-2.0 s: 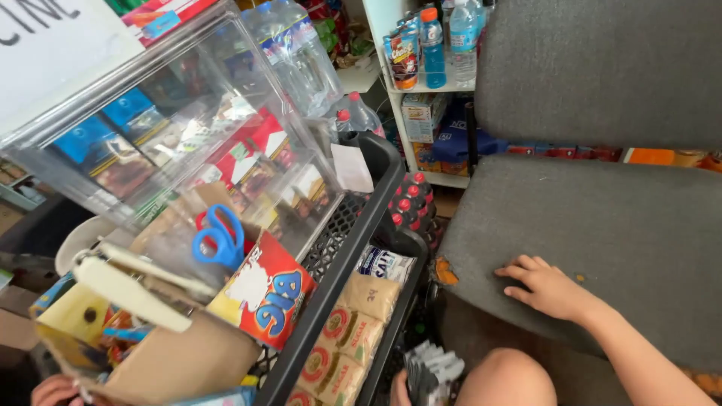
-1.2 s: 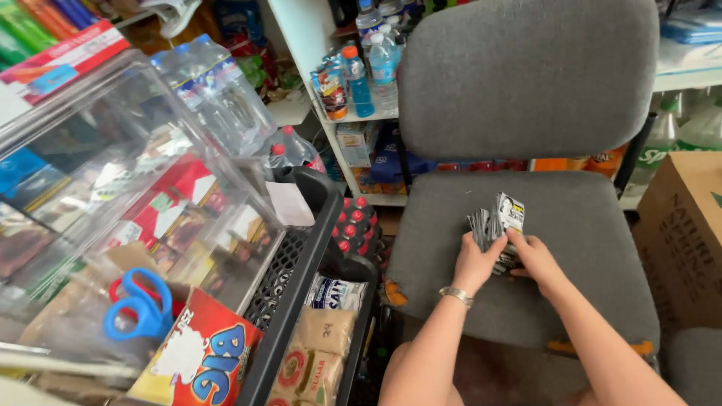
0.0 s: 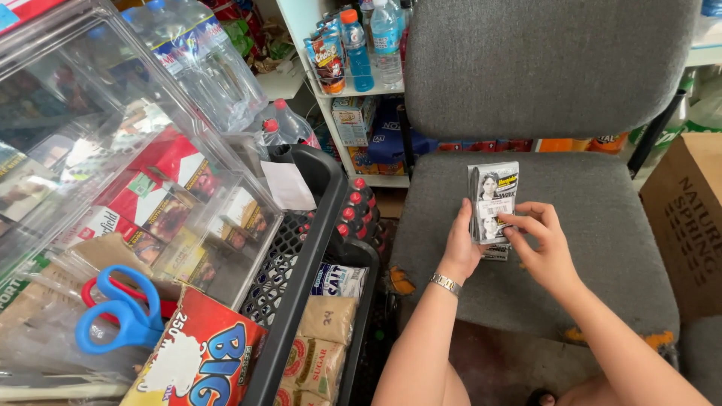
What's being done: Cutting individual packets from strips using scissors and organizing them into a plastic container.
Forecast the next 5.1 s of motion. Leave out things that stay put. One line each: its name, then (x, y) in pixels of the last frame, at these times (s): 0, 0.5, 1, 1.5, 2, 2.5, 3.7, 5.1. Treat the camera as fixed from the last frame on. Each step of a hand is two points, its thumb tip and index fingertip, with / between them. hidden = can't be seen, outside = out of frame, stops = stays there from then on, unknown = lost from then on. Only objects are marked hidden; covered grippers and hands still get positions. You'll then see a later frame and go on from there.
thick bundle of black-and-silver sachets: (494, 203) (491, 203) (489, 204) (492, 202) (497, 205) (520, 230) (517, 240) (491, 229)
left hand: (467, 197)/(490, 199) (464, 196)/(486, 199) (463, 195)/(488, 198) (498, 209)/(486, 191) (504, 218)/(486, 190) (520, 233)/(515, 214) (517, 239)/(523, 221) (495, 212)/(515, 213)
right hand: (508, 231)/(502, 213) (506, 231)/(502, 216) (505, 232)/(502, 217) (517, 223)/(509, 205) (548, 229)/(564, 254) (542, 212)/(539, 191) (558, 223)/(532, 202) (506, 248)/(530, 194)

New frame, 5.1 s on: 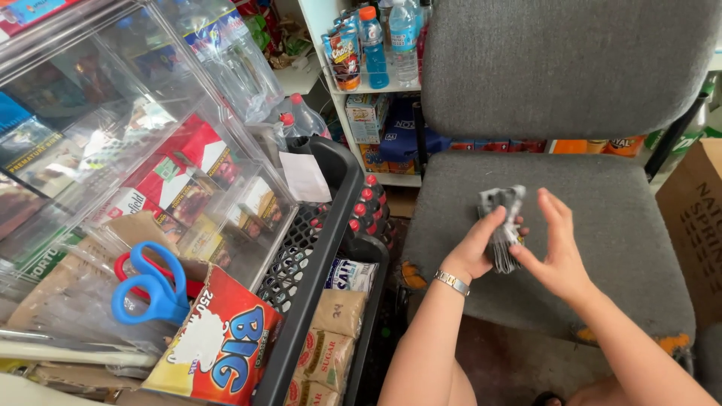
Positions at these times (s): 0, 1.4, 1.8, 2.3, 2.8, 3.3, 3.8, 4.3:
thick bundle of black-and-silver sachets: (502, 228) (483, 219) (495, 228) (495, 226) (512, 226) (500, 224) (500, 236) (512, 221)
left hand: (507, 211)/(526, 213) (469, 195)/(490, 203) (495, 200)/(473, 207) (493, 200)/(479, 199) (520, 213)/(504, 197) (507, 206)/(495, 199) (508, 215)/(502, 207) (528, 235)/(506, 216)
right hand: (517, 246)/(543, 193) (508, 248)/(505, 238) (505, 248)/(500, 227) (507, 245)/(502, 232) (535, 229)/(533, 229) (515, 240)/(526, 208) (519, 245)/(522, 246) (526, 241)/(536, 208)

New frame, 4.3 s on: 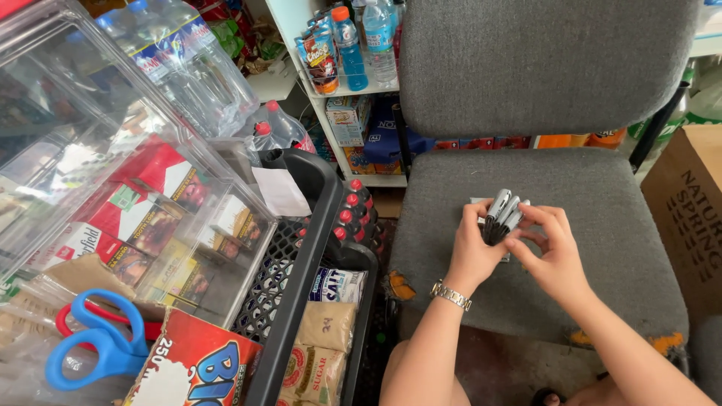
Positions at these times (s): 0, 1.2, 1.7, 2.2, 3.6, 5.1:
thick bundle of black-and-silver sachets: (501, 218) (500, 228) (501, 228) (514, 233) (507, 221) (507, 221)
left hand: (517, 235)/(493, 217) (499, 223)/(496, 197) (487, 213)/(496, 199) (512, 215)/(511, 216) (369, 381)/(365, 387) (392, 395)/(385, 384)
right hand: (515, 241)/(523, 207) (534, 235)/(544, 216) (509, 237)/(528, 196) (517, 229)/(520, 207) (566, 222)/(553, 220) (544, 221)/(530, 224)

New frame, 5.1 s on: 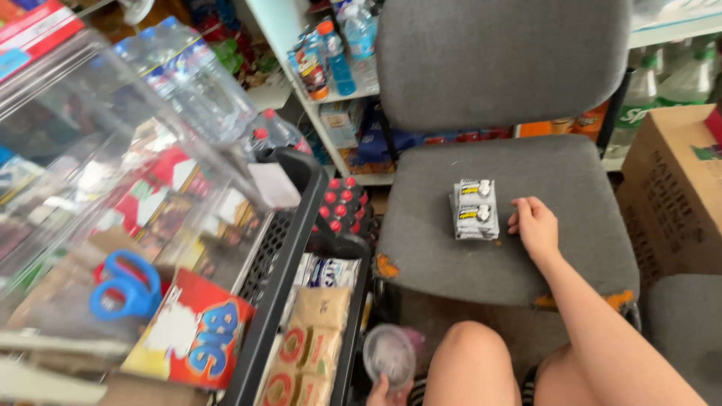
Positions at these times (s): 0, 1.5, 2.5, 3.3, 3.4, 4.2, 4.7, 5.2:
thick bundle of black-and-silver sachets: (477, 208) (477, 208) (477, 208) (469, 210) (462, 213) (459, 226) stops
round clear plastic container: (393, 355) (440, 222) (449, 238) (419, 199) (425, 204) (433, 224) (414, 203) (430, 206)
round clear plastic lid: (388, 353) (410, 192) (409, 208) (421, 194) (427, 201) (445, 222) (480, 188) (558, 182)
strip of clear barcoded packets: hidden (407, 191) (421, 203) (424, 197) (431, 202) (426, 200) (423, 200) (436, 204)
left hand: (391, 372)/(386, 364) (412, 206)/(425, 205) (428, 217)/(433, 220) (394, 195)/(398, 196) (402, 199)/(404, 201) (443, 248)/(427, 195) (434, 232)/(400, 195) (442, 239)/(411, 194)
right hand: (522, 201)/(511, 205) (508, 200)/(502, 192) (511, 201)/(504, 194) (485, 200)/(478, 191) (476, 192)/(470, 180) (431, 182)/(444, 195) (500, 154)/(515, 173) (525, 184)/(538, 188)

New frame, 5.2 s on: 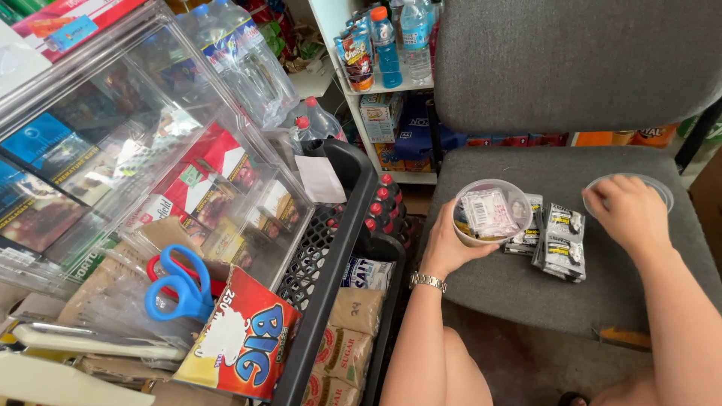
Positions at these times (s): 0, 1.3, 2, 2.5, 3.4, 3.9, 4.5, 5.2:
round clear plastic container: (490, 214) (489, 233) stops
strip of clear barcoded packets: (489, 212) (550, 185) (532, 181) (500, 183) (511, 248) (463, 257) (433, 192) (450, 188)
blue-handled scissors: (182, 290) (182, 290) (182, 290) (182, 290) (182, 290) (182, 290) (212, 273) (469, 115)
left hand: (493, 249)/(461, 198) (444, 200)/(451, 200) (493, 221)/(490, 216) (455, 204)/(453, 205) (516, 229)/(516, 233) (462, 220)/(467, 217) (398, 212)/(384, 192) (445, 171)/(432, 142)
right hand: (585, 197)/(599, 202) (572, 138)/(583, 149) (575, 136)/(586, 140) (527, 154)/(535, 134) (521, 214)/(499, 208) (410, 214)/(410, 210) (225, 259)/(187, 252) (517, 106)/(518, 97)

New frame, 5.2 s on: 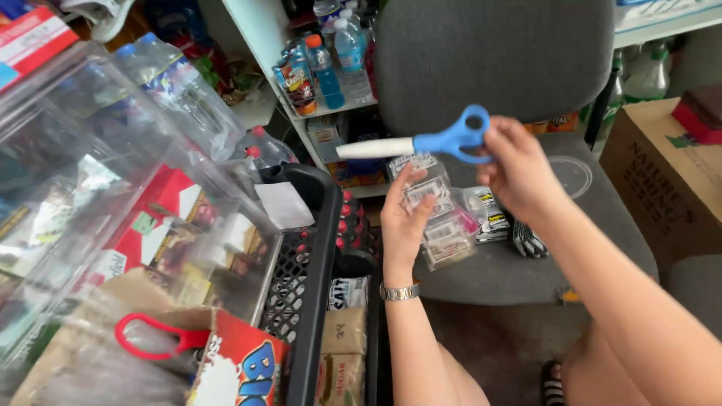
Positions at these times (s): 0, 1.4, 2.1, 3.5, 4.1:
strip of clear barcoded packets: (432, 209) (478, 204) (483, 221) (489, 232) (488, 248)
blue-handled scissors: (442, 140) (507, 203) (560, 254) (555, 261) (545, 266)
left hand: (426, 193)/(410, 166) (490, 198)/(482, 182) (491, 233)/(490, 190) (486, 233)/(490, 197) (494, 241)/(497, 212)
right hand: (485, 129)/(483, 120) (517, 226)/(519, 209) (566, 282)/(551, 273) (567, 289)/(553, 281) (556, 294)/(537, 288)

